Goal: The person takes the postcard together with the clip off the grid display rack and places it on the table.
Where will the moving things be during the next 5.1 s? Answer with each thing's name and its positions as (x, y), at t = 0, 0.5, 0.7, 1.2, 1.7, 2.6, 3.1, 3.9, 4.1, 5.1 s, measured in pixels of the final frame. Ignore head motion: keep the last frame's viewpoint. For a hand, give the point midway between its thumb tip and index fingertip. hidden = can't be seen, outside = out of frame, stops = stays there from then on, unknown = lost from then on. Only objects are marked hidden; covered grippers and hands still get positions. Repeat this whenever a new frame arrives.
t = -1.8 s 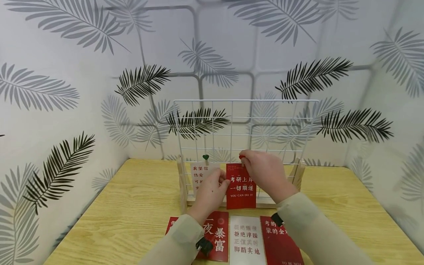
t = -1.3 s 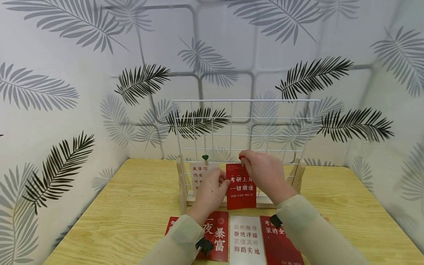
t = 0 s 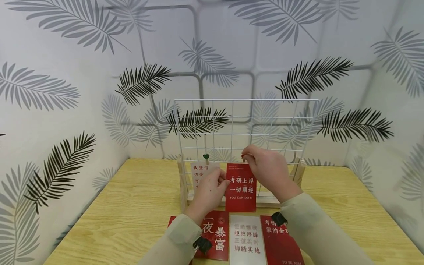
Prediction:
red postcard reading YOU CAN DO IT: (241, 188) (239, 189) (238, 190) (230, 192) (221, 194) (198, 196) (185, 197) (161, 198) (156, 199) (149, 201)
wooden clip with red heart: (244, 158) (245, 158) (246, 158) (249, 160) (252, 162) (265, 164) (274, 167) (288, 173) (292, 175) (321, 191)
left hand: (229, 176) (227, 177) (226, 178) (219, 179) (210, 181) (189, 184) (177, 184) (156, 185) (151, 186) (146, 188)
right hand: (242, 154) (243, 154) (244, 154) (247, 155) (250, 158) (262, 160) (270, 163) (283, 167) (287, 168) (311, 183)

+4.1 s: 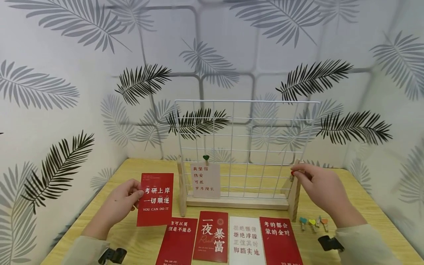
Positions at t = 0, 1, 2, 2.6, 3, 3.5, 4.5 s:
red postcard reading YOU CAN DO IT: (156, 199) (149, 202) (151, 213) (152, 218) (152, 219) (154, 222) (153, 223)
wooden clip with red heart: (292, 176) (321, 193) (332, 215) (330, 223) stops
left hand: (150, 187) (145, 188) (149, 198) (151, 202) (151, 203) (152, 205) (163, 192)
right hand: (287, 169) (311, 185) (322, 205) (318, 210) (318, 210) (318, 210) (302, 197)

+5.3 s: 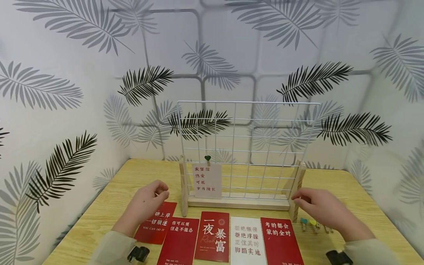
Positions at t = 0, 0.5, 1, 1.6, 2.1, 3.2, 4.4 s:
white postcard with red handwriting: (207, 181) (207, 181) (207, 181) (207, 181) (207, 181) (209, 188) (208, 190)
left hand: (173, 186) (181, 185) (192, 180) (198, 174) (200, 170) stops
right hand: (286, 195) (273, 192) (252, 186) (227, 175) (214, 164) (212, 159) (212, 157)

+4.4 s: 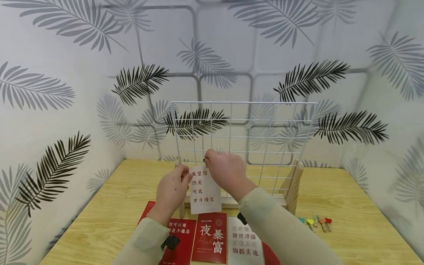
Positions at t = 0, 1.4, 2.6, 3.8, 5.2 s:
white postcard with red handwriting: (205, 190) (201, 193) (185, 199) (154, 203) (122, 213)
wooden clip with green heart: (205, 161) (221, 166) (255, 176) (302, 190) (339, 227)
left hand: (194, 170) (191, 173) (178, 176) (151, 180) (125, 187)
right hand: (209, 157) (223, 161) (254, 170) (297, 182) (327, 215)

